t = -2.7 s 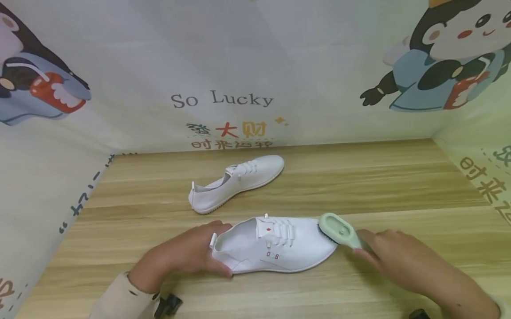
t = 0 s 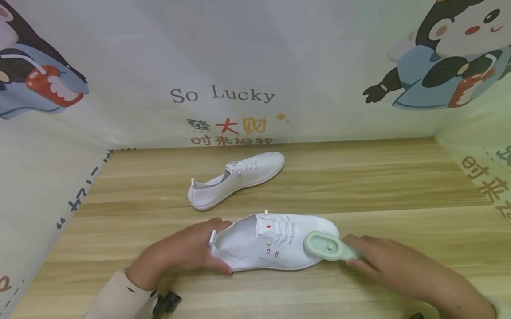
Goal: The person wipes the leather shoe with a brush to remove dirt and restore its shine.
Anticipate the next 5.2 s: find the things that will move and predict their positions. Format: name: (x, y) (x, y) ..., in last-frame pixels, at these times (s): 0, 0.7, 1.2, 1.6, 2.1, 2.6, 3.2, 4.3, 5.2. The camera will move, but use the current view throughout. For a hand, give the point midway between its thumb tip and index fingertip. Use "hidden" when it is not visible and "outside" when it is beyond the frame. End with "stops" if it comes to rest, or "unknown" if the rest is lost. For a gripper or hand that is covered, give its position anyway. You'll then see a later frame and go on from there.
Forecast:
white leather shoe: (273, 243) (274, 243) (278, 231) (277, 219) (282, 225) (286, 234) (290, 252) (286, 252) (288, 243)
light green shoe brush: (331, 248) (334, 225) (341, 212) (347, 199) (343, 206) (341, 219) (334, 226) (309, 240) (276, 245)
left hand: (230, 248) (231, 247) (230, 232) (230, 218) (236, 225) (234, 222) (242, 219) stops
right hand: (328, 245) (330, 229) (337, 215) (343, 205) (339, 208) (338, 218) (331, 222) (311, 239) (277, 241)

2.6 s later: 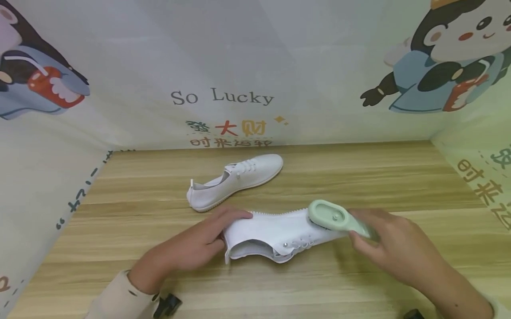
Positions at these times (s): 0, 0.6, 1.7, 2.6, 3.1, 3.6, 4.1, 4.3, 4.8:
white leather shoe: (284, 235) (288, 252) (284, 253) (286, 244) (284, 252) stops
light green shoe brush: (339, 220) (331, 228) (306, 240) (274, 245) (297, 238) (321, 232) (295, 245) (287, 248) (295, 245)
right hand: (336, 219) (328, 223) (309, 239) (275, 241) (299, 234) (325, 231) (302, 241) (294, 246) (300, 242)

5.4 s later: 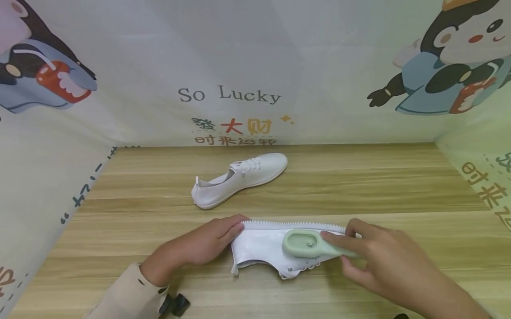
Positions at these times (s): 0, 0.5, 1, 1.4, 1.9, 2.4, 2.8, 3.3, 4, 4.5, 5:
light green shoe brush: (315, 245) (296, 252) (312, 247) (302, 248) (308, 248) (298, 243) (308, 242) (297, 245) (302, 245) (287, 251) (310, 252)
right hand: (320, 242) (301, 248) (316, 244) (306, 246) (311, 244) (304, 242) (311, 241) (303, 244) (306, 244) (292, 250) (314, 248)

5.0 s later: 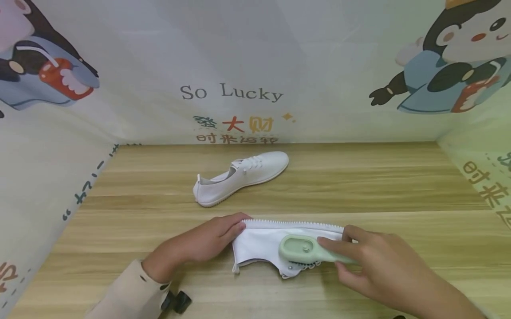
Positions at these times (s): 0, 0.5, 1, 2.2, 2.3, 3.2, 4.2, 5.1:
light green shoe brush: (311, 250) (306, 236) (310, 230) (312, 236) (305, 239) (320, 239) (291, 250) (337, 231)
right hand: (315, 246) (309, 238) (313, 234) (316, 234) (310, 237) (325, 236) (297, 247) (340, 231)

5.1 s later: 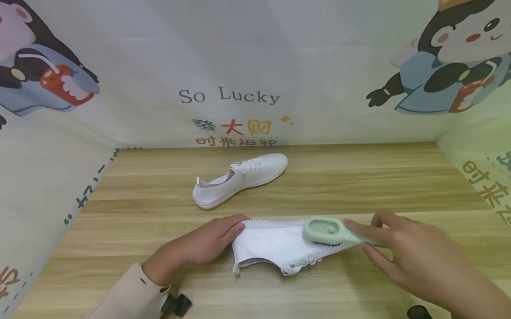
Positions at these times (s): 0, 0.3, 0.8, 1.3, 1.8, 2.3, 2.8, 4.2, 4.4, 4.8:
white leather shoe: (290, 245) (290, 250) (292, 248) (288, 246) (296, 227) (295, 213) (314, 211) (360, 173) stops
light green shoe brush: (335, 232) (305, 238) (288, 240) (323, 242) (316, 256) (315, 263) (318, 264) (320, 268) (319, 266) (317, 262)
left hand: (245, 220) (244, 219) (244, 220) (246, 217) (244, 212) (243, 204) (266, 227) (264, 171) (220, 171) (210, 197)
right hand: (338, 232) (308, 237) (292, 241) (325, 239) (319, 247) (318, 254) (321, 256) (324, 260) (322, 260) (319, 254)

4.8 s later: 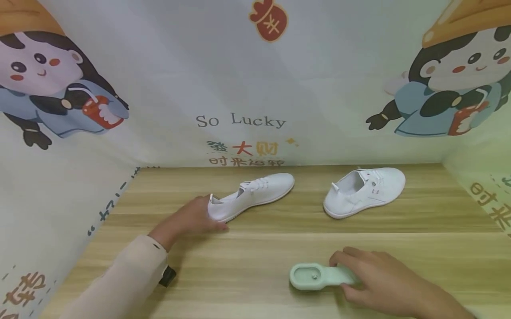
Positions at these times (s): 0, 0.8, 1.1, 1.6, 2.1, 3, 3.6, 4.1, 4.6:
white leather shoe: (250, 196) (262, 239) (273, 256) (274, 254) (280, 245) stops
light green shoe brush: (322, 276) (321, 265) (320, 267) (317, 264) (295, 253) (255, 249) (289, 251) (267, 252) (256, 250)
left hand: (220, 212) (217, 244) (227, 251) (236, 243) (242, 242) stops
right hand: (324, 268) (323, 260) (321, 261) (319, 259) (299, 249) (261, 248) (291, 250) (271, 251) (261, 250)

